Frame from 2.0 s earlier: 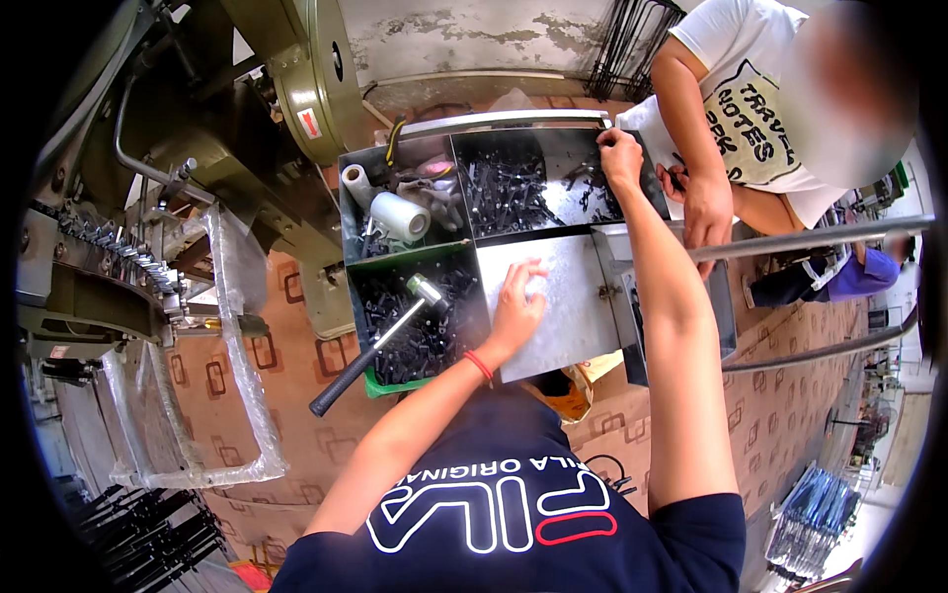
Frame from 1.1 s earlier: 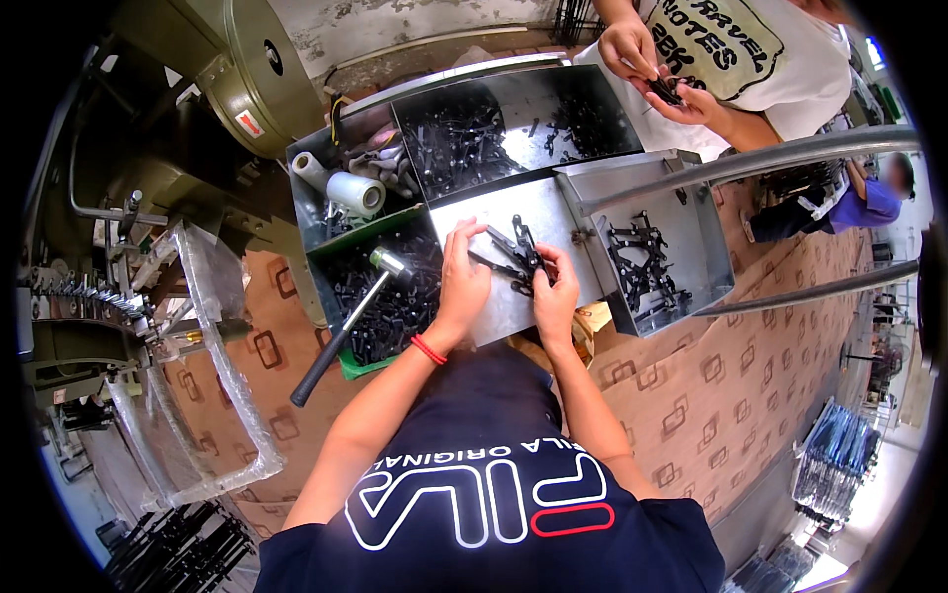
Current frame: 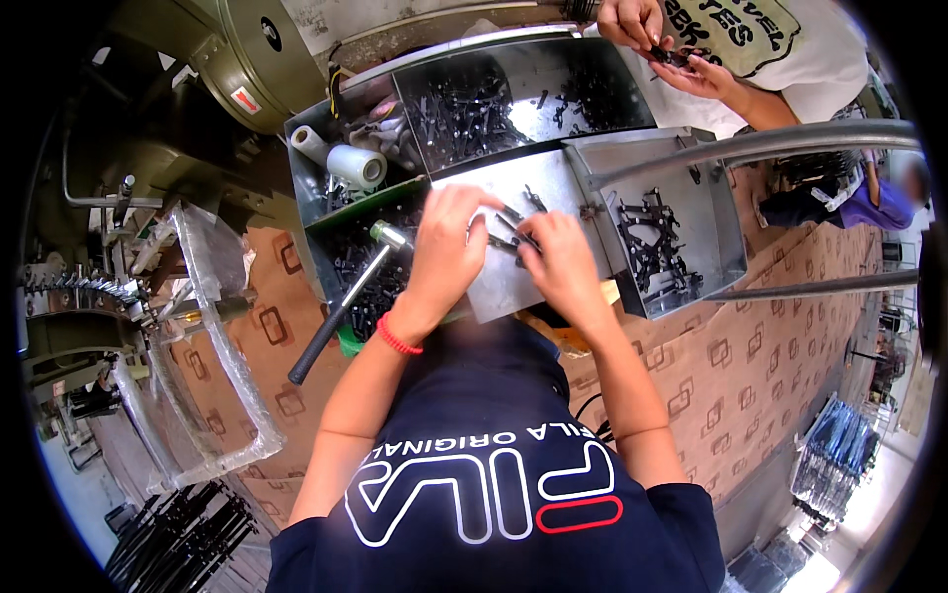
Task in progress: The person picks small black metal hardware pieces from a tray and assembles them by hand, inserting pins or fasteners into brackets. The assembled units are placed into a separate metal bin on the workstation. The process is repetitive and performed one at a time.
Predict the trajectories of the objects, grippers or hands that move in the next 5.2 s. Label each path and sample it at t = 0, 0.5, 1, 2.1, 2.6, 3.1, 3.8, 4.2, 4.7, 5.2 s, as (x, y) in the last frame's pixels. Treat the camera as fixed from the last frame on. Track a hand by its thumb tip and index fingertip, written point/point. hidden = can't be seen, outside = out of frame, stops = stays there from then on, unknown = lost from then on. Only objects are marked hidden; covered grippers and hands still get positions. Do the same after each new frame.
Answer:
bunch of black metal brackets: (518, 225) (518, 225) (518, 225) (518, 225) (518, 225) (518, 225) (518, 225) (518, 225) (518, 225) (455, 255)
black hinged metal bracket: hidden (498, 230) (464, 230) (450, 234) (460, 223) hidden hidden hidden hidden hidden
black hinged metal bracket: hidden hidden (515, 251) (500, 245) (489, 245) (461, 238) (468, 236) (468, 232) (459, 231) hidden
black hinged metal bracket: hidden hidden hidden hidden hidden (530, 235) (517, 244) (504, 256) (496, 250) hidden
left hand: (478, 223)/(494, 208) (484, 233)/(491, 224) (462, 217)/(479, 214) (463, 224)/(468, 220) (485, 230)/(497, 230) (457, 217)/(469, 222) (491, 239)/(498, 233) (490, 234)/(502, 225) (483, 227)/(489, 232) (469, 225)/(476, 234)
right hand: (529, 243)/(528, 231) (508, 248)/(513, 245) (533, 248)/(526, 238) (513, 252)/(519, 241) (490, 252)/(491, 247) (553, 249)/(552, 238) (514, 256)/(518, 255) (512, 256)/(503, 250) (508, 265)/(489, 255) (549, 246)/(556, 238)

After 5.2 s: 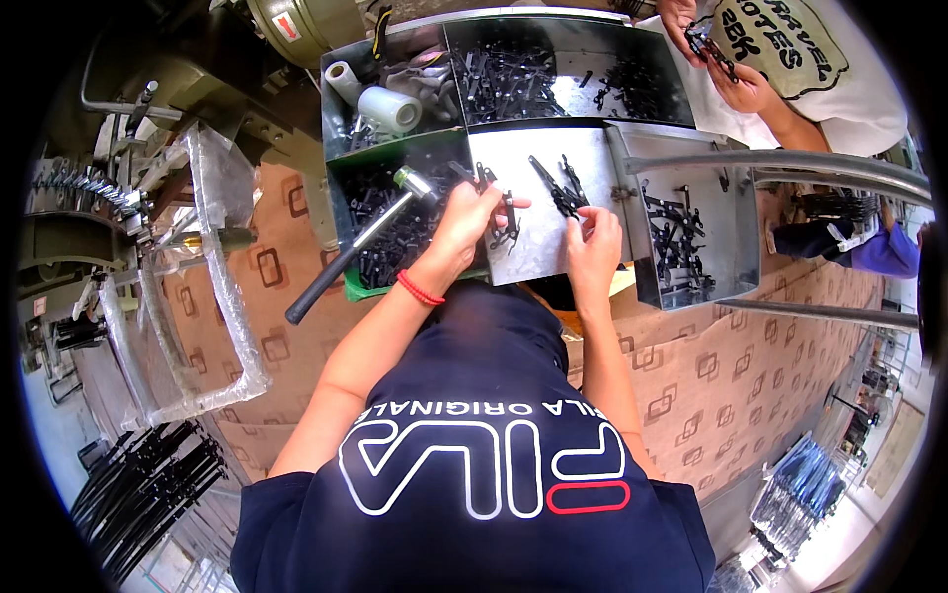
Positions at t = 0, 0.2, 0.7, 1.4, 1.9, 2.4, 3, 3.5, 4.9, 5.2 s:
black hinged metal bracket: (554, 188) (554, 188) (549, 207) (512, 197) (499, 189) hidden hidden hidden hidden hidden
black hinged metal bracket: hidden hidden hidden (568, 199) (568, 199) (576, 202) (554, 204) (545, 220) (554, 222) (546, 215)
left hand: (501, 185)/(506, 195) (498, 183)/(506, 194) (516, 201)/(527, 205) (506, 183)/(520, 182) (488, 171)/(509, 168) (491, 173)/(506, 176) (529, 203)/(533, 201) (524, 212)/(529, 202) (536, 214)/(537, 212) (522, 194)/(524, 195)
right hand: (576, 221)/(584, 214) (566, 219)/(575, 215) (561, 222)/(559, 220) (535, 244)/(526, 231) (535, 240)/(518, 235) (597, 225)/(597, 213) (567, 217)/(570, 213) (538, 227)/(545, 205) (563, 192)/(551, 193) (537, 220)/(531, 192)

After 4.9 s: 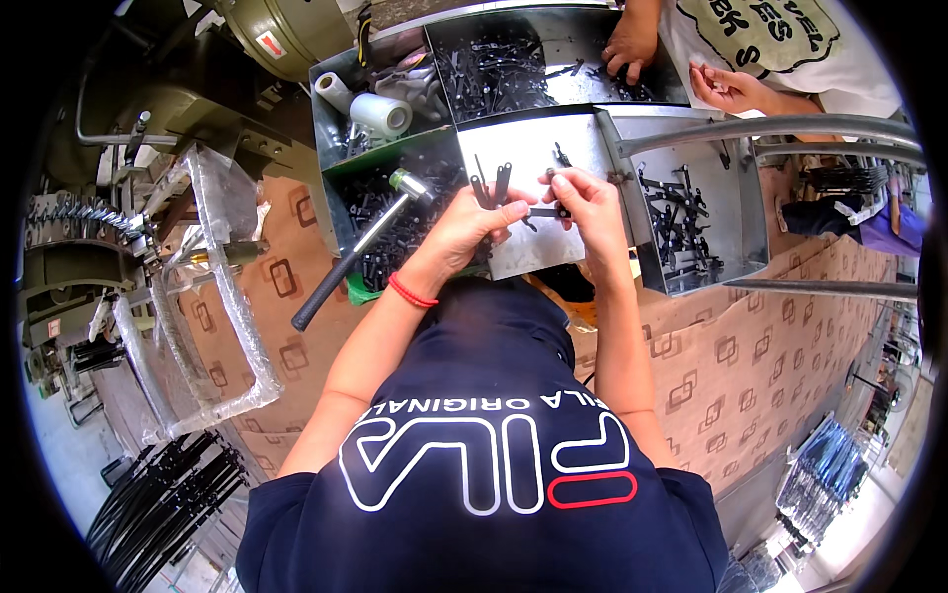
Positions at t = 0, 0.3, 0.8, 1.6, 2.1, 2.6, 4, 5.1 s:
bunch of black metal brackets: (490, 200) (484, 198) (459, 185) (475, 184) (498, 191) (492, 195) (490, 200) hidden
black hinged metal bracket: (547, 212) (537, 206) (528, 174) (560, 184) (535, 185) (510, 170) hidden hidden
black hinged metal bracket: (563, 157) (563, 157) (563, 157) (563, 157) (563, 157) (568, 169) (493, 180) hidden
left hand: (528, 206)/(530, 203) (512, 187)/(516, 188) (494, 177)/(492, 177) (507, 180)/(514, 189) (531, 201)/(536, 198) (511, 196)/(521, 191) (503, 191)/(509, 186) (471, 159)/(452, 122)
right hand: (554, 182)/(543, 183) (529, 211)/(520, 183) (552, 205)/(556, 200) (567, 175)/(546, 166) (543, 183)/(522, 169) (567, 192)/(585, 173) (536, 198)/(523, 184) (481, 79)/(490, 73)

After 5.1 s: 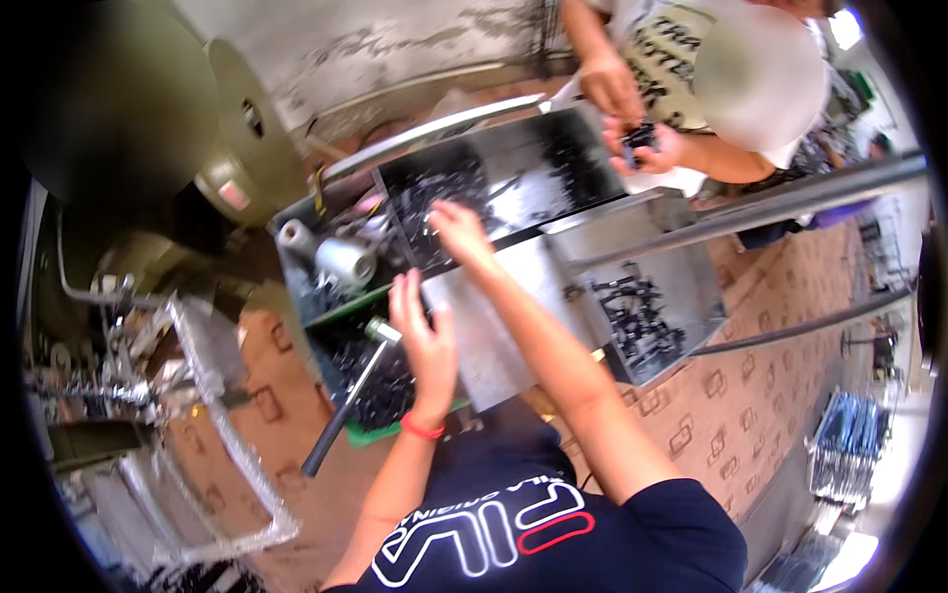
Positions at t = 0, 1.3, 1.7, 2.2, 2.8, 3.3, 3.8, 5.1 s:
bunch of black metal brackets: hidden hidden hidden (549, 159) (520, 317) stops
black hinged metal bracket: hidden hidden hidden hidden hidden (490, 328) (497, 335) (490, 307)
left hand: (437, 307)/(413, 274) (491, 322)/(493, 291) (487, 318)/(491, 293) (482, 313)/(487, 290) (478, 333)/(486, 300) (469, 337)/(483, 311) (481, 338)/(487, 328) (480, 290)/(483, 280)
right hand: (431, 214)/(438, 203) (584, 180)/(597, 180) (588, 164)/(593, 166) (555, 141)/(562, 145) (507, 313)/(512, 308) (544, 304)/(540, 287) (517, 326)/(519, 313) (520, 334)/(512, 324)

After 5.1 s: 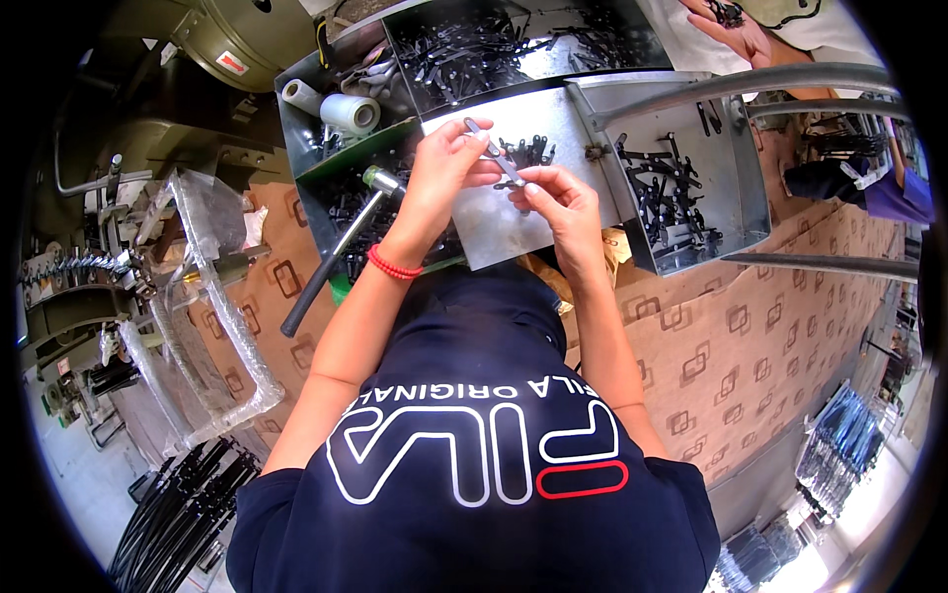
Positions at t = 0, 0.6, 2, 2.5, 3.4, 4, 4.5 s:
black hinged metal bracket: (495, 153) (489, 159) (477, 149) (476, 151) (460, 164) (479, 160) (491, 157)
left hand: (484, 132)/(491, 125) (477, 134)/(488, 131) (462, 122)/(484, 108) (463, 123)/(481, 109) (473, 154)/(485, 152) (503, 161)/(517, 163) (509, 164)/(518, 161)
right hand: (527, 187)/(520, 176) (512, 175)/(519, 170) (504, 188)/(509, 167) (494, 198)/(497, 180) (523, 161)/(531, 154) (544, 146)/(541, 131) (531, 158)/(531, 149)

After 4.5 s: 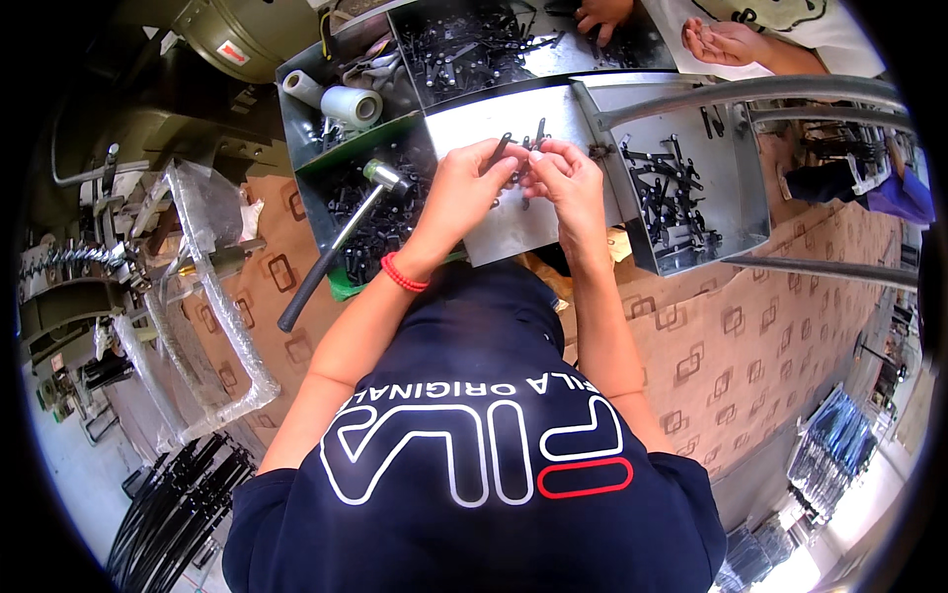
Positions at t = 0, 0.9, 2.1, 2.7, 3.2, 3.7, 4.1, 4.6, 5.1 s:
black hinged metal bracket: (496, 153) (517, 155) (486, 160) (477, 160) (483, 227) (506, 178) (482, 172) (472, 167) (506, 174)
black hinged metal bracket: (536, 148) (548, 170) (665, 198) hidden hidden hidden hidden hidden hidden
black hinged metal bracket: hidden hidden hidden (546, 182) (533, 208) (553, 182) (574, 179) hidden hidden
left hand: (514, 160)/(524, 157) (550, 134)/(565, 149) (514, 157)/(525, 157) (497, 168)/(507, 162) (527, 163)/(547, 191) (536, 197)/(546, 186) (513, 165)/(527, 167) (499, 167)/(509, 165) (530, 186)/(526, 180)
right hand: (537, 155)/(536, 146) (562, 184)/(554, 163) (657, 217)/(675, 181) (538, 190)/(555, 167) (575, 204)/(566, 183) (581, 192)/(573, 158) (621, 193)/(619, 173) (595, 176)/(603, 154) (565, 179)/(564, 155)

